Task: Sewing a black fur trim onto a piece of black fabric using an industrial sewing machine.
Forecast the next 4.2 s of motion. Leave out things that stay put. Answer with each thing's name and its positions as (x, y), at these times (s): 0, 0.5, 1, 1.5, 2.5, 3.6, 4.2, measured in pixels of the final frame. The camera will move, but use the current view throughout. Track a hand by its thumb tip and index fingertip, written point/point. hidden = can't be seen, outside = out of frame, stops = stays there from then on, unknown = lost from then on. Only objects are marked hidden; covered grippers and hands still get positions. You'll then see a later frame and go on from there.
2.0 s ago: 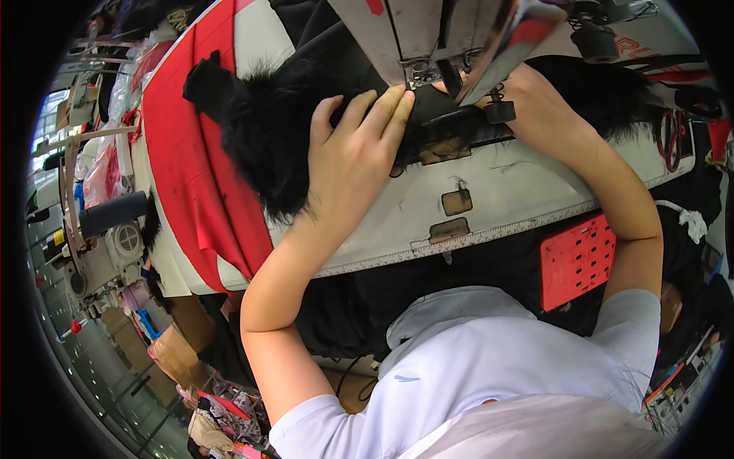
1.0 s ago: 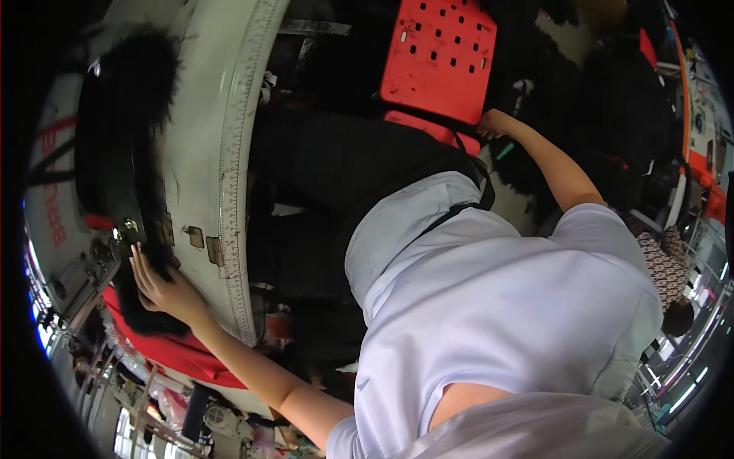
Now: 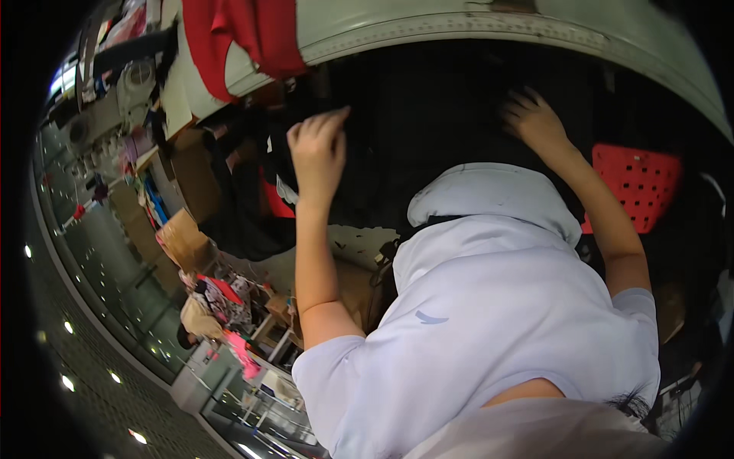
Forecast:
long black fur strip: hidden hidden hidden hidden hidden outside (224, 170)
left hand: (339, 130)/(347, 109) (411, 99)/(414, 92) (418, 82)/(421, 76) (372, 111)/(371, 107) (523, 44)/(578, 48) (72, 127)/(85, 97) (163, 233)/(184, 214)
right hand: (511, 130)/(506, 113) (518, 37)/outside (525, 27)/outside (669, 126)/(675, 118) (509, 91)/(511, 89) (617, 123)/(616, 59) (379, 141)/(371, 176)

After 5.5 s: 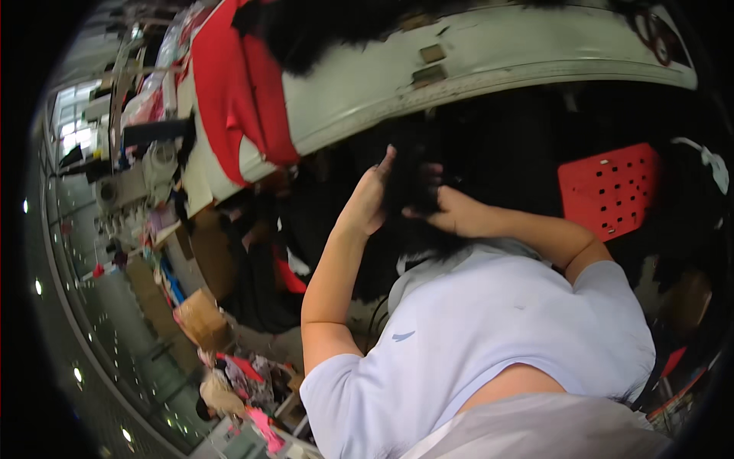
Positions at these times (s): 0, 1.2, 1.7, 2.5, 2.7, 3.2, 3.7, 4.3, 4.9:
long black fur strip: (411, 195) (483, 145) (400, 152) (391, 155) (402, 155) (412, 154) (420, 151) (421, 152) (442, 181)
red-handled scissors: (655, 37) (526, 98) (462, 142) (468, 143) (469, 149) (499, 153) (475, 154) (477, 162) (514, 176)
left hand: (392, 146)/(423, 156) (444, 198)/(463, 170) (404, 132)/(418, 127) (390, 136)/(404, 136) (403, 147)/(415, 147) (415, 141)/(428, 143) (425, 154)/(428, 144) (424, 159)/(430, 151) (445, 174)/(450, 167)
right hand: (406, 216)/(400, 209) (493, 107)/(494, 111) (442, 172)/(445, 144) (479, 178)/(487, 140) (481, 183)/(490, 149) (489, 184)/(506, 174) (487, 182)/(499, 153) (485, 196)/(503, 164) (506, 199)/(510, 201)

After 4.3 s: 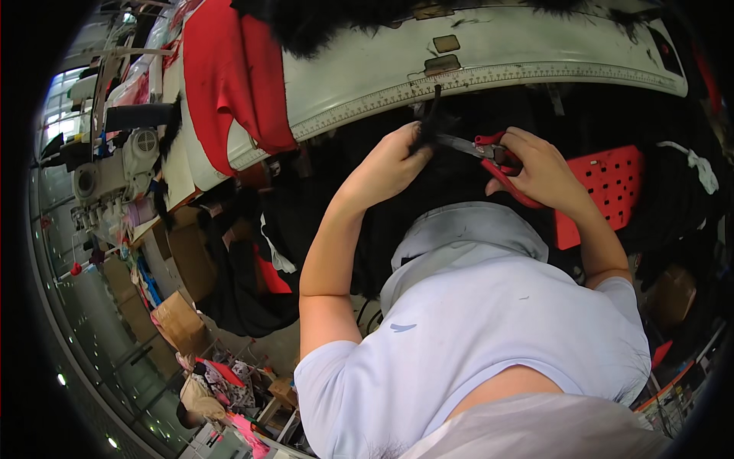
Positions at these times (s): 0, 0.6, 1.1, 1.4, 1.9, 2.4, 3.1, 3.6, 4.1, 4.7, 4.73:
black fabric piece with fur trim: (378, 9) (378, 9) (378, 9) (378, 9) outside outside outside (408, 5) outside outside outside
long black fur strip: (429, 140) (446, 171) (427, 108) (235, 112) (356, 82) (412, 21) (369, 73) (376, 87) (371, 33) stops
red-handled scissors: (487, 153) (518, 171) (670, 73) (648, 32) (652, 41) stops
left hand: (431, 147)/(437, 140) (450, 165)/(454, 158) (436, 104)/(437, 86) (177, 97)/(194, 78) (398, 19)/outside (399, 51)/(411, 24) (406, 18)/(401, 4) (402, 30)/(405, 13) (399, 38)/(400, 18) (387, 8)/outside (387, 9)/outside
right hand: (490, 188)/(508, 157) (508, 193)/(510, 196) (666, 78)/(675, 89) (641, 34)/(647, 33) outside (445, 1)/outside (441, 4)/outside (447, 6)/outside outside (448, 4)/outside (447, 1)/outside

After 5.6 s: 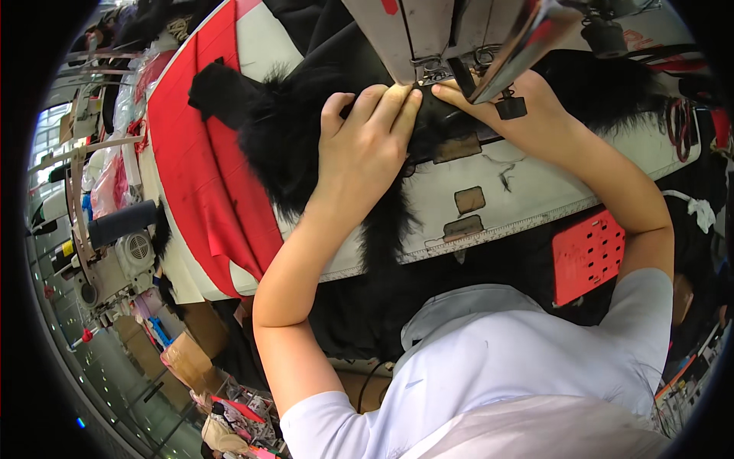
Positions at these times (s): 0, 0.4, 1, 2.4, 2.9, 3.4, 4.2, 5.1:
black fabric piece with fur trim: (431, 115) (435, 109) (438, 108) (447, 107) (431, 117) (419, 117) (428, 111) (424, 108)
long black fur strip: (388, 227) (388, 227) (388, 227) (388, 227) (388, 227) (388, 227) (388, 227) (386, 249)
left hand: (398, 124)/(411, 98) (398, 120)/(411, 92) (402, 137)/(417, 86) (415, 134)/(423, 106) (396, 138)/(403, 118) (384, 145)/(392, 125) (375, 139)/(395, 103) (378, 193)/(378, 175)
right hand: (467, 107)/(450, 92) (473, 100)/(449, 87) (479, 101)/(477, 101) (501, 105)/(483, 84) (480, 113)/(463, 101) (471, 112)/(457, 102) (493, 107)/(491, 107) (494, 107)/(479, 88)

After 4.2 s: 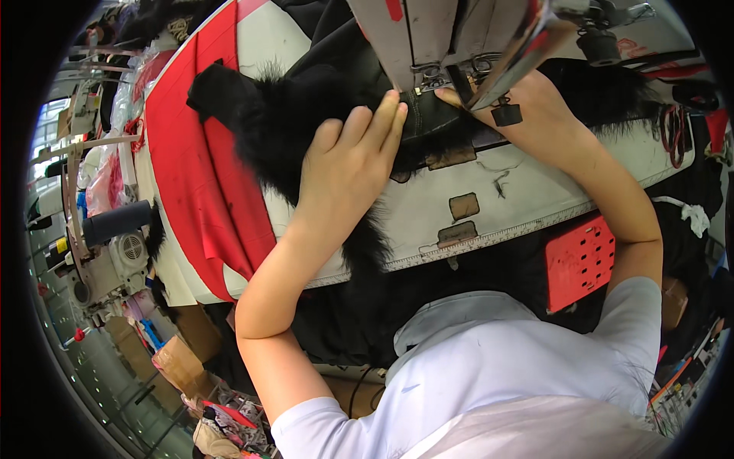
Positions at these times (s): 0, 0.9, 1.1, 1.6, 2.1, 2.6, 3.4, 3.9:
black fabric piece with fur trim: (424, 117) (421, 114) (423, 116) (425, 113) (424, 122) (426, 119) (434, 105) (434, 107)
long black fur strip: (367, 244) (381, 253) (358, 247) (363, 250) (370, 254) stops
left hand: (372, 143)/(392, 109) (373, 197)/(374, 179) (331, 212)/(335, 178) (388, 228)/(398, 201) (388, 150)/(400, 126) (386, 140)/(394, 121) (382, 128)/(397, 100) (386, 130)/(397, 101)
right hand: (488, 114)/(487, 114) (489, 114)/(476, 95) (489, 109)/(478, 97) (481, 103)/(476, 98) (474, 110)/(447, 101) (473, 115)/(454, 107) (499, 94)/(485, 81) (500, 93)/(471, 75)

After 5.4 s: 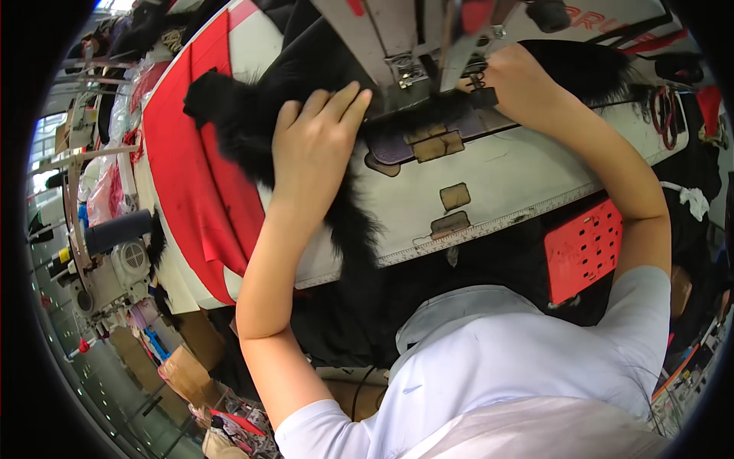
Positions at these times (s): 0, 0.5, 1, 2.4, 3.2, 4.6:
black fabric piece with fur trim: (401, 98) (430, 92) (410, 108) (421, 108) (443, 109) (425, 110)
left hand: (350, 125)/(365, 96) (389, 126)/(406, 92) (362, 150)/(379, 111) (378, 129)/(386, 104) (393, 138)/(405, 106) (367, 129)/(390, 100)
right hand: (474, 88)/(459, 76) (492, 66)/(475, 56) (468, 99)/(451, 90) (488, 94)/(477, 87) (521, 87)/(509, 71) (482, 101)/(463, 82)

